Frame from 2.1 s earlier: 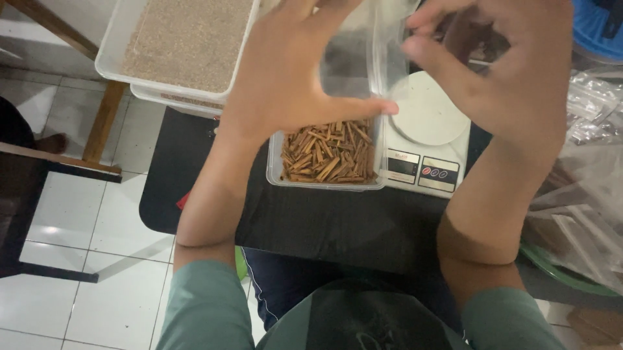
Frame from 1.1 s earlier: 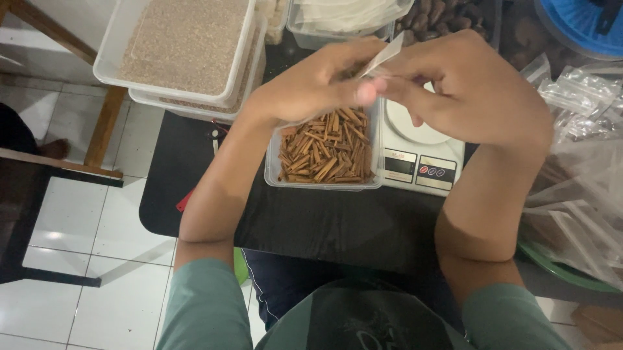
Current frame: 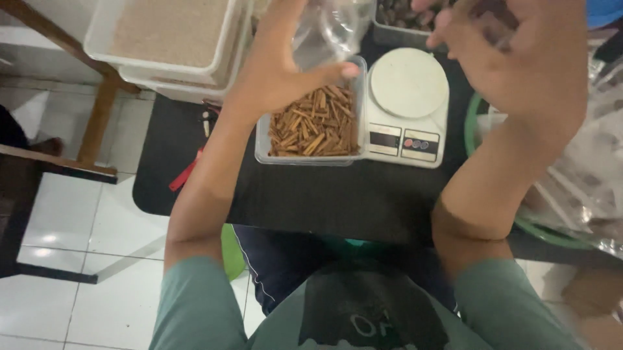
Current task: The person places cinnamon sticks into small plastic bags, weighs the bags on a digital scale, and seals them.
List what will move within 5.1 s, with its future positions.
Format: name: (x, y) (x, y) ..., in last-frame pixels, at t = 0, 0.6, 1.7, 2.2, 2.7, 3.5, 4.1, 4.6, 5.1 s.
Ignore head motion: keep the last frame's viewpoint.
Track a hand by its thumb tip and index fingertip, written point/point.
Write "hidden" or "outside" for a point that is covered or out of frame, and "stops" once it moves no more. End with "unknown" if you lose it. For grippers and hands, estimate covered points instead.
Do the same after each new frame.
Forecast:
small clear zip bag: (329, 34) (280, 94) hidden (318, 86) (310, 82) (294, 84) (293, 81) (300, 76) (315, 79)
small bunch of cinnamon sticks: hidden hidden hidden hidden hidden hidden (339, 87) (342, 72) (345, 53)
left hand: (351, 75)/outside (270, 61)/(304, 45) unknown
right hand: (435, 21)/(419, 17) (359, 136)/(330, 130) (354, 85)/(365, 90) unknown

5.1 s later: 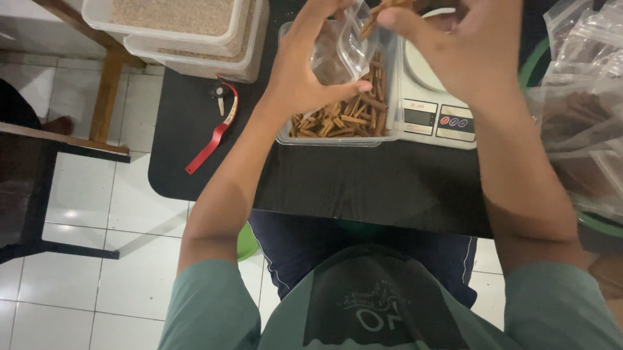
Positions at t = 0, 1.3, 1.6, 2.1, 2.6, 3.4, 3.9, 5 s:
small clear zip bag: (343, 47) (343, 47) (342, 49) (348, 50) (350, 58) (346, 55) (315, 56) (312, 60)
small bunch of cinnamon sticks: (382, 14) (370, 22) (368, 28) (351, 56) hidden hidden hidden hidden
left hand: (373, 87)/(350, 3) (374, 84)/(351, 1) (372, 84)/(353, 5) (378, 90)/(352, 5) (381, 94)/(355, 11) (377, 88)/(345, 6) (320, 42)/outside (320, 44)/outside
right hand: (384, 8)/outside (397, 12)/outside (386, 10)/(373, 25) (371, 39)/(375, 33) (364, 58)/(363, 53) (377, 37)/(347, 45) (364, 127)/(338, 83) (337, 119)/(316, 105)

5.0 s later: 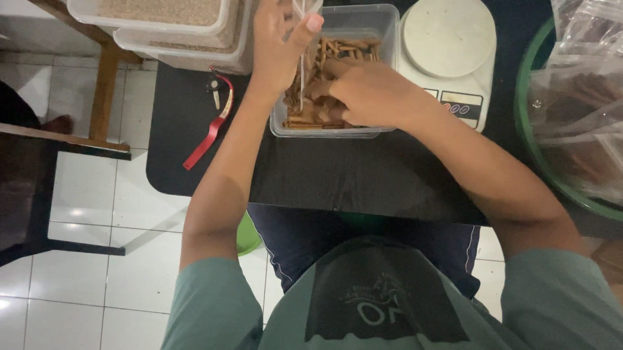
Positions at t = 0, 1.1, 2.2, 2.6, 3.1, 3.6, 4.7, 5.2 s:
small clear zip bag: (306, 47) (321, 35) (331, 32) (330, 26) (317, 51) (327, 50) (338, 57) (337, 41)
small bunch of cinnamon sticks: hidden outside (377, 10) outside outside hidden hidden hidden
left hand: (314, 29)/outside (343, 56)/outside (358, 73)/outside (341, 55)/outside (318, 41)/(342, 11) (328, 70)/(359, 5) (340, 72)/(370, 23) (327, 14)/(350, 13)
right hand: (334, 108)/(312, 94) (388, 6)/(392, 15) (383, 3)/(378, 2) outside outside (379, 10)/outside (353, 65)/(351, 56) (354, 23)/(356, 24)

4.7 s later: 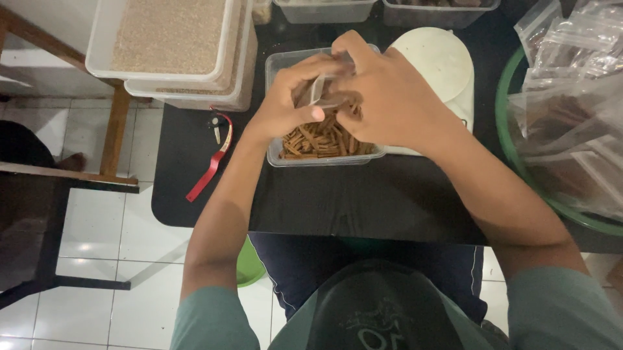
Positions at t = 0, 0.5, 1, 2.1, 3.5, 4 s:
small clear zip bag: (326, 95) (324, 81) (327, 88) (323, 94) (429, 69) (429, 69)
clear tub of cinnamon sticks: (325, 108) (325, 108) (325, 108) (325, 108) (325, 125) (327, 131)
left hand: (324, 111)/(350, 67) (311, 62)/(332, 59) (313, 60)/(322, 68) (309, 62)/(313, 73) (321, 85)/(318, 70) (324, 76)/(321, 79)
right hand: (338, 102)/(337, 94) (335, 69)/(337, 69) (332, 65)/(335, 65) (331, 67)/(343, 75) (339, 150)/(328, 146) (279, 161)/(274, 144)

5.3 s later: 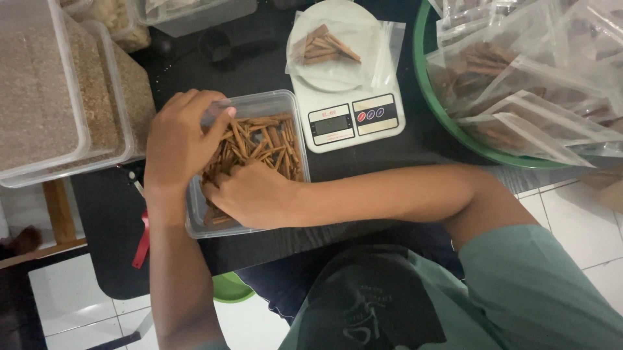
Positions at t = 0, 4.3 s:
small clear zip bag: (341, 52) outside
left hand: (229, 111)/(225, 104) (539, 129)/outside
right hand: (229, 193)/(223, 191) outside

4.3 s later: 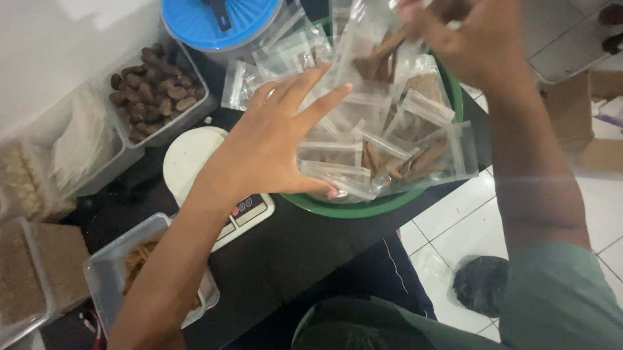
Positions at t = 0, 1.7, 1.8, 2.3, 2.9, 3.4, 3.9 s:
small clear zip bag: hidden hidden hidden hidden (71, 92) (29, 187) (29, 313)
pack of empty plastic bags: (80, 141) (47, 149) (59, 140) (76, 133) (51, 142) outside outside
left hand: (333, 193)/(349, 90) (66, 159)/(37, 135) (68, 156)/(49, 137) (100, 148)/(85, 134) (79, 149)/(55, 128) (50, 250)/outside (58, 292)/outside
right hand: (402, 9)/(414, 3) (68, 90)/(82, 76) (74, 94)/(84, 68) (97, 119)/(115, 98) (63, 73)/(80, 81) (63, 191)/(74, 182) (108, 274)/(103, 249)

